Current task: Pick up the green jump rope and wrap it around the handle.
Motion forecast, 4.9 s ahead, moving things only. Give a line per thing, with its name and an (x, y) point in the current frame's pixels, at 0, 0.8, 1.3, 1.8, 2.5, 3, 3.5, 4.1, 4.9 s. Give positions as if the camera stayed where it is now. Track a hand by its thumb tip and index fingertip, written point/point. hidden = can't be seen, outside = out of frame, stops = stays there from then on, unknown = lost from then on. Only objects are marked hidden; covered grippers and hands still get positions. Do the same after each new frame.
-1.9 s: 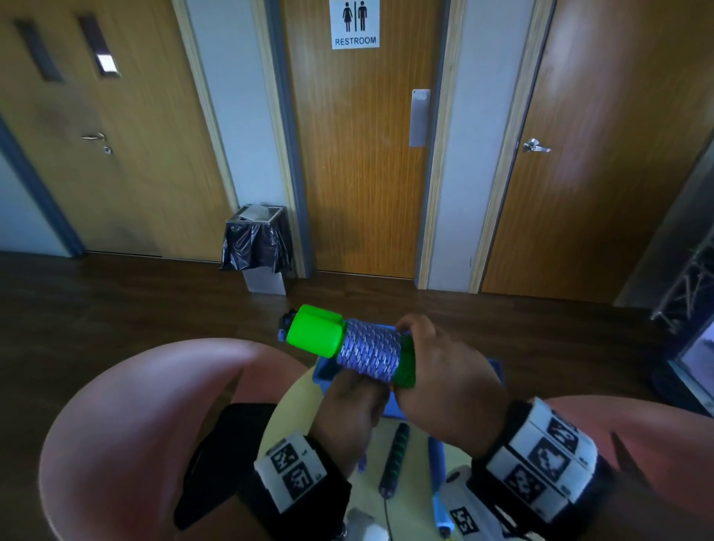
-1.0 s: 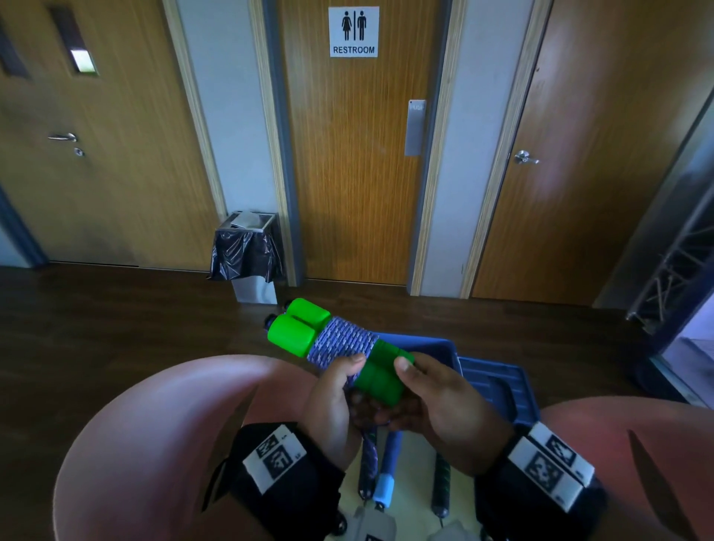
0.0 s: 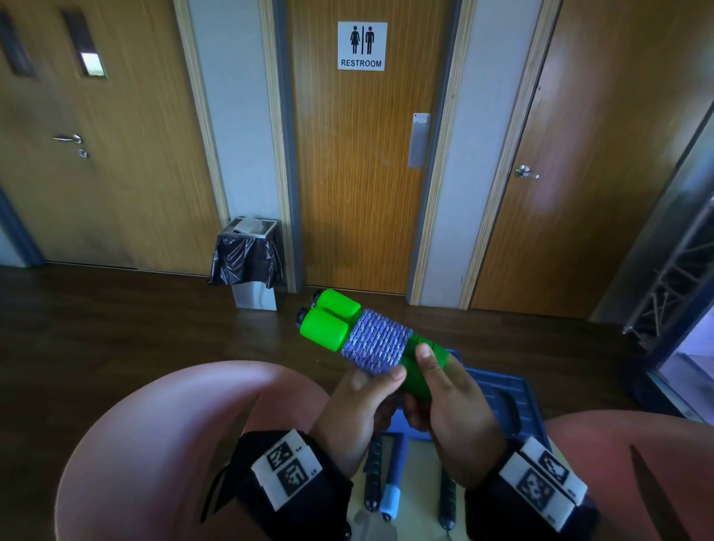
green-handled jump rope: (375, 342) (394, 358) (395, 395) (401, 402) (382, 403) (348, 398) (370, 404) (382, 418) (396, 404)
left hand: (412, 370)/(406, 387) (395, 387)/(405, 428) (353, 334)/(357, 372) (364, 348)/(353, 355) (411, 430)/(397, 383) (369, 395)/(364, 372) (403, 403)/(412, 385) (414, 424)/(404, 387) (433, 418)/(415, 377)
right hand: (422, 346)/(398, 364) (431, 361)/(430, 367) (424, 394)/(426, 395) (430, 391)/(427, 392) (406, 402)/(408, 421) (422, 416)/(396, 406) (388, 423)/(373, 400) (423, 407)/(428, 434) (425, 417)/(435, 451)

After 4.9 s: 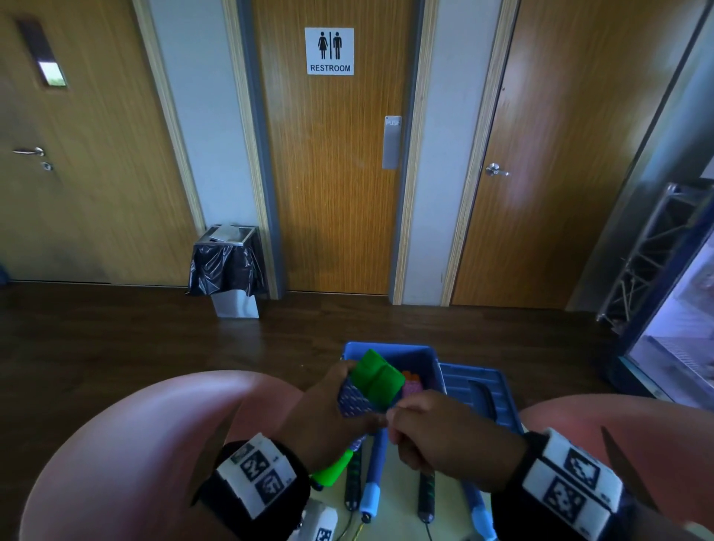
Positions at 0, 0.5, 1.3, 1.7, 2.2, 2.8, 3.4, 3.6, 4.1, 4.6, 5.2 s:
green-handled jump rope: (357, 402) (391, 398) (399, 386) (404, 405) (517, 399) (634, 413) (682, 422) (655, 419) (676, 417) (682, 426) (672, 424)
left hand: (393, 413)/(375, 374) (404, 430)/(391, 415) (391, 349)/(402, 364) (393, 366)/(380, 392) (492, 354)/(478, 391) (589, 369)/(591, 386) (694, 371)/(631, 350) (678, 384)/(622, 349) (691, 367)/(644, 323) (709, 407)/(677, 388) (707, 407)/(685, 392)
right hand: (386, 413)/(393, 444) (382, 409)/(371, 435) (387, 393)/(383, 362) (400, 400)/(390, 378) (520, 353)/(477, 372) (636, 366)/(589, 384) (652, 374)/(614, 391) (647, 365)/(585, 382) (676, 363)/(609, 370) (651, 371)/(614, 384) (643, 370)/(620, 385)

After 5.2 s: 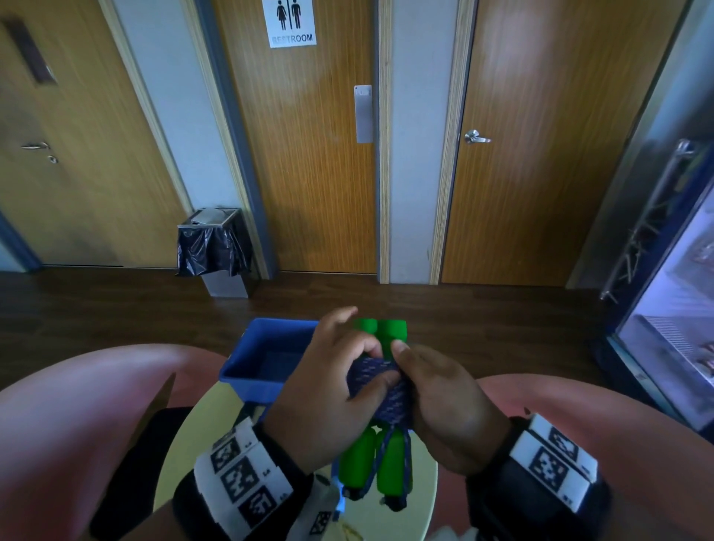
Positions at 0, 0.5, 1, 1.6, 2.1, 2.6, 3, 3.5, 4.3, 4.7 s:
green-handled jump rope: (385, 398) (372, 410) (388, 391) (383, 384) (388, 370) (384, 368) (379, 359) (379, 356) (387, 357) (402, 338)
left hand: (400, 382)/(382, 365) (397, 437)/(379, 385) (403, 391)/(381, 352) (388, 355)/(388, 347) (412, 375)/(401, 339) (406, 378)/(393, 354) (412, 372)/(385, 340) (409, 372)/(383, 341) (408, 374)/(395, 338) (415, 354)/(404, 325)
right hand: (395, 343)/(373, 358) (371, 377)/(378, 332) (365, 330)/(354, 335) (391, 321)/(366, 329) (395, 314)/(376, 333) (385, 320)/(400, 314) (390, 336)/(388, 330) (394, 329)/(390, 339) (394, 333)/(381, 318) (397, 315)/(380, 328)

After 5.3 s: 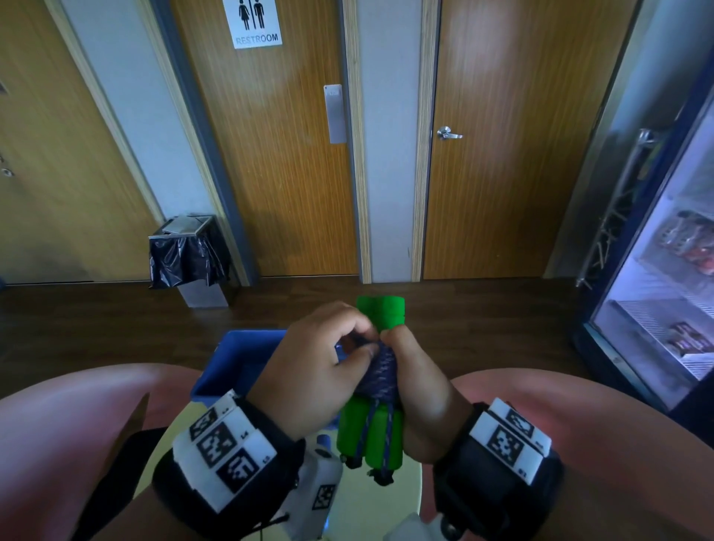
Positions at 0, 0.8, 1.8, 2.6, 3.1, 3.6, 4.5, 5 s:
green-handled jump rope: (378, 379) (388, 394) (386, 397) (389, 390) (393, 400) (387, 421) (388, 423) (364, 413)
left hand: (374, 347)/(376, 344) (370, 360)/(379, 355) (369, 350)/(375, 354) (371, 350)/(365, 351) (367, 360)/(366, 356) (370, 386)/(362, 382) (378, 370)/(366, 375) (352, 373)/(353, 365)
right hand: (373, 331)/(340, 343) (382, 345)/(353, 364) (379, 332)/(348, 369) (386, 314)/(351, 371) (378, 332)/(352, 371) (373, 352)/(360, 381) (379, 350)/(366, 382) (352, 346)/(347, 375)

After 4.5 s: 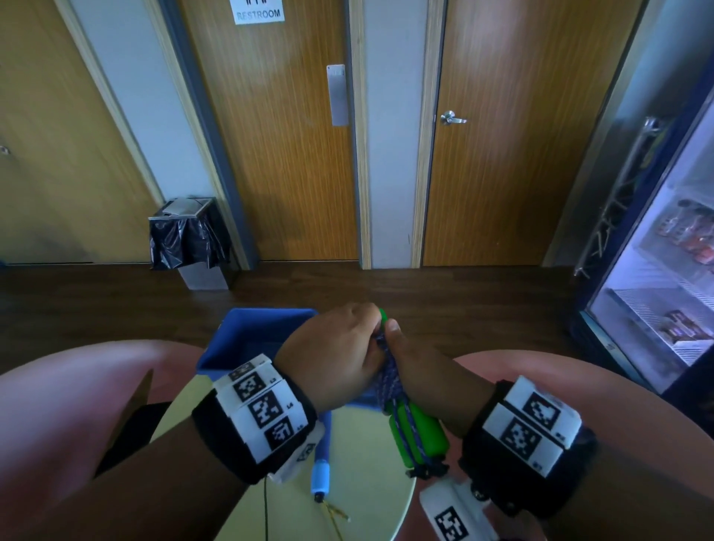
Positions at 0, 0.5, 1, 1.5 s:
green-handled jump rope: (392, 387) (369, 379) (362, 386) (382, 399)
left hand: (383, 336)/(372, 341) (358, 340)/(358, 334) (350, 345)/(343, 348) (369, 343)/(359, 350)
right hand: (384, 319)/(370, 352) (357, 315)/(351, 346) (355, 324)/(352, 351) (364, 310)/(352, 359)

